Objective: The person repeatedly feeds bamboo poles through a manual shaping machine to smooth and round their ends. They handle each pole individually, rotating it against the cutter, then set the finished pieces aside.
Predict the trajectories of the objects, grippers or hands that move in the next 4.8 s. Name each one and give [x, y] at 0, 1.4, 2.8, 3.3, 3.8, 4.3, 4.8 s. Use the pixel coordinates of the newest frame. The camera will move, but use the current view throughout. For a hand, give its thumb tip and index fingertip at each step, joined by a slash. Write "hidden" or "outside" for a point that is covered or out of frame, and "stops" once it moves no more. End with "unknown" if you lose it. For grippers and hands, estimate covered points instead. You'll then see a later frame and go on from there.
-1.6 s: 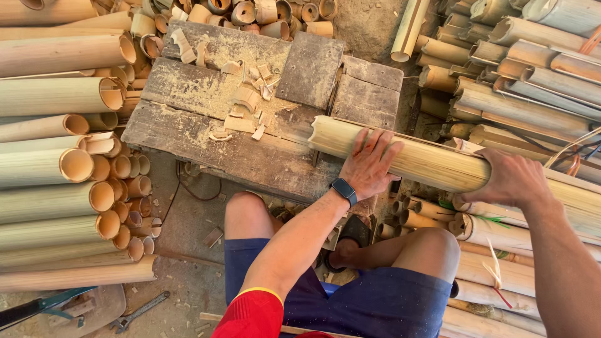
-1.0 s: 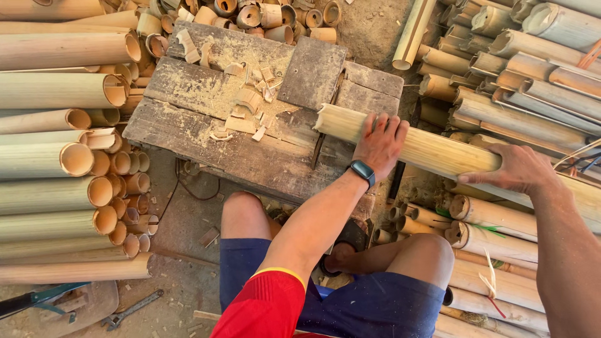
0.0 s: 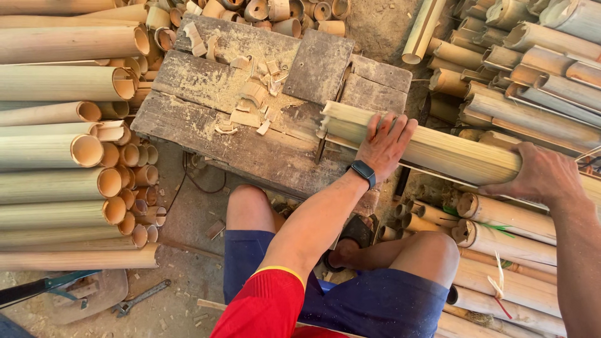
split greenish bamboo pole: [465, 160] [462, 165] [459, 158] [458, 154] [457, 161] [458, 207] [424, 268]
left hand: [391, 142]/[414, 118] [387, 148]/[398, 130] [396, 159]/[407, 119] [391, 150]/[408, 112] [398, 163]/[408, 121] [393, 196]/[403, 173] [358, 288]/[363, 253]
right hand: [481, 196]/[516, 153] [483, 197]/[510, 154] [491, 162]/[518, 158] [492, 147]/[509, 158] [487, 145]/[503, 157] [482, 186]/[485, 191] [481, 268]/[490, 266]

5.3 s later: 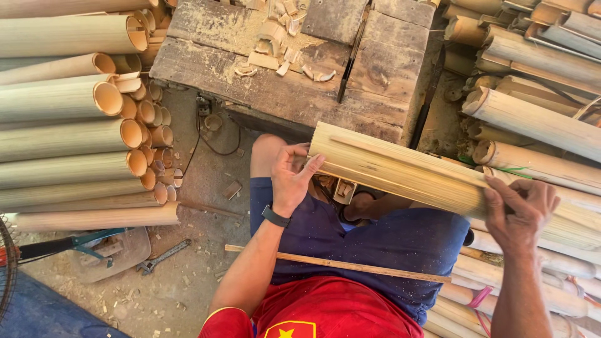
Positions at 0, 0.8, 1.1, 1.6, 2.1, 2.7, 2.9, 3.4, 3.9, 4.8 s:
split greenish bamboo pole: [455, 186] [466, 187] [471, 183] [569, 169] [567, 228] [450, 161] [464, 151] [486, 128] [484, 117] [486, 117]
left hand: [319, 158]/[305, 149] [326, 156]/[318, 151] [340, 160]/[330, 155] [314, 75]/[329, 55] outside [415, 110]/[402, 100] [411, 98]/[399, 99] [408, 134]/[426, 96] [400, 108]/[427, 78] [423, 119]/[430, 60]
right hand: [484, 194]/[492, 184] [426, 224]/[419, 214] [476, 189]/[457, 175] outside [554, 247]/[568, 243] [454, 203]/[483, 139] [458, 175]/[496, 135] [485, 152]/[499, 110] [483, 146]/[501, 103] [504, 118]/[531, 103]

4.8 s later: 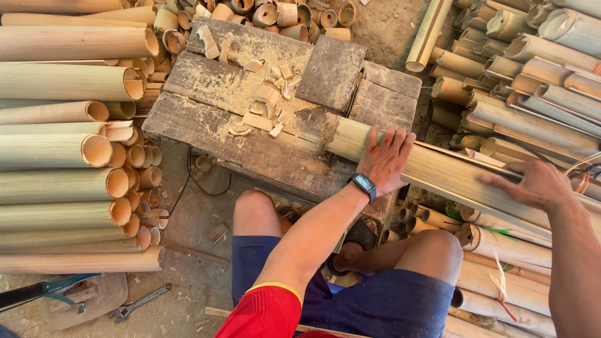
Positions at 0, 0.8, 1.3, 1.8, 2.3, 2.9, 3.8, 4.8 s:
split greenish bamboo pole: [465, 183] [463, 170] [464, 161] [462, 167] [461, 178] [469, 193] [395, 288] [320, 273]
left hand: [407, 183]/[411, 132] [416, 173]/[411, 135] [412, 145]/[408, 132] [410, 139]/[409, 129] [405, 129]/[402, 128] [406, 134]/[399, 133] [324, 240]/[334, 217] [254, 227]/[271, 211]
right hand: [482, 184]/[506, 167] [479, 203]/[499, 170] [484, 171]/[514, 174] [480, 168]/[512, 179] [472, 168]/[496, 172] [469, 179]/[479, 196] [419, 284]/[443, 276] [446, 326]/[462, 291]

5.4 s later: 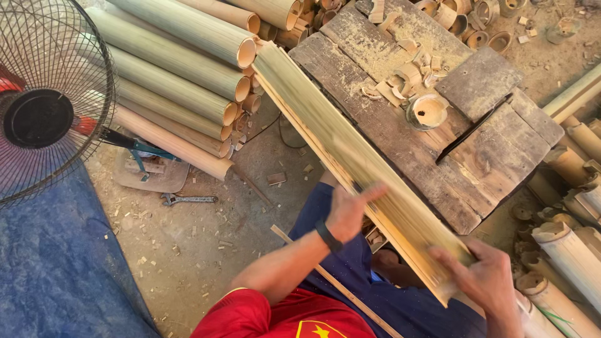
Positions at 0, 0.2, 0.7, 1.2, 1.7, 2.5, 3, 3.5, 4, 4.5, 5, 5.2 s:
split greenish bamboo pole: [362, 169] [320, 115] [195, 15] stops
thick pale tan bamboo pole: [575, 265] [575, 265] [575, 265] [575, 265] [575, 265] outside [554, 298] [508, 285] [510, 287] [524, 267] [533, 253] [534, 248]
thin bamboo sliver: [502, 234] [526, 205] [549, 238] outside outside outside [563, 300] hidden hidden hidden hidden hidden
left hand: [381, 190]/[377, 171] [332, 125]/[328, 117] [382, 123]/[372, 100] [513, 276]/[521, 267] [544, 221]/[528, 206] outside [457, 181]/[461, 161] [417, 174]/[422, 147] [425, 169]/[417, 146] [466, 230]/[501, 214] [471, 211]/[506, 187] [468, 196]/[508, 179]
right hand: [445, 250]/[455, 245] [515, 247]/[514, 249] [556, 321]/[551, 317] outside outside outside outside [543, 318]/[566, 309] [531, 304]/[586, 299] [520, 281]/[570, 256] [528, 273]/[569, 234] [537, 269]/[572, 234]

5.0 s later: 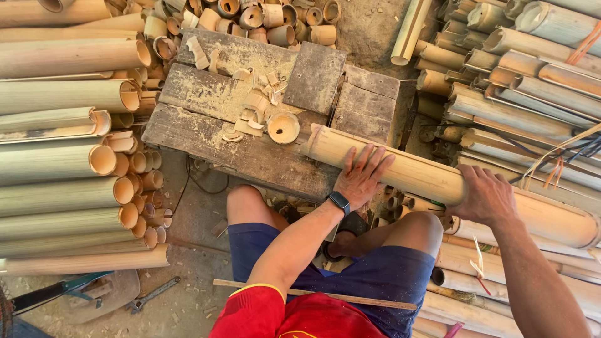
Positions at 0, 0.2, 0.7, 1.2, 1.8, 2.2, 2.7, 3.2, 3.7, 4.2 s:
thick pale tan bamboo pole: [451, 186] [450, 181] [453, 178] [455, 171] [459, 170] [457, 174] [457, 168] [452, 172] [448, 205] [466, 259]
left hand: [381, 183]/[392, 156] [374, 170]/[392, 146] [392, 181]/[401, 144] [396, 177]/[403, 146] [388, 167]/[392, 137] [385, 176]/[397, 141] [389, 176]/[401, 134] [394, 174]/[390, 142] [306, 191]/[283, 181] [342, 193]/[328, 169]
right hand: [445, 215]/[460, 167] [449, 210]/[463, 164] [462, 194]/[478, 161] [462, 202]/[478, 164] [461, 195]/[483, 159] [466, 194]/[483, 163] [463, 195]/[476, 160] [462, 193]/[464, 166] [463, 253]/[481, 216] [474, 297]/[498, 256]

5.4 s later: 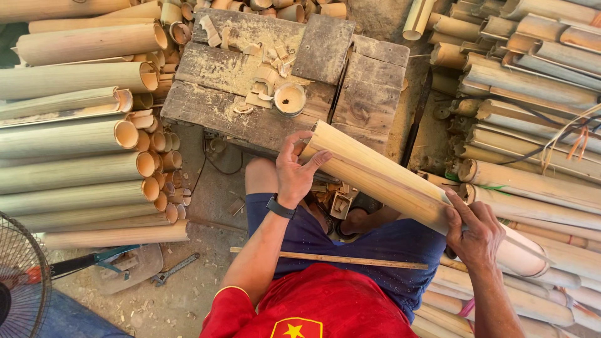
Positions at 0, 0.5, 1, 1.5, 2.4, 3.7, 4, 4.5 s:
thick pale tan bamboo pole: [424, 202] [433, 202] [439, 210] [561, 176] [448, 187] [462, 135] [461, 131] [464, 128]
left hand: [329, 155]/[313, 134] [321, 148]/[310, 141] [327, 163]/[315, 158] [398, 173]/[386, 132] [383, 155]/[377, 162] [389, 127]/[409, 110] [401, 139]/[409, 98] [408, 139]/[415, 100]
right hand: [448, 209]/[450, 193] [438, 219]/[449, 207] [452, 211]/[438, 199] [541, 192]/[557, 175] [444, 210]/[467, 171] [464, 160]/[481, 119] [472, 149]/[495, 118] [480, 160]/[495, 118]

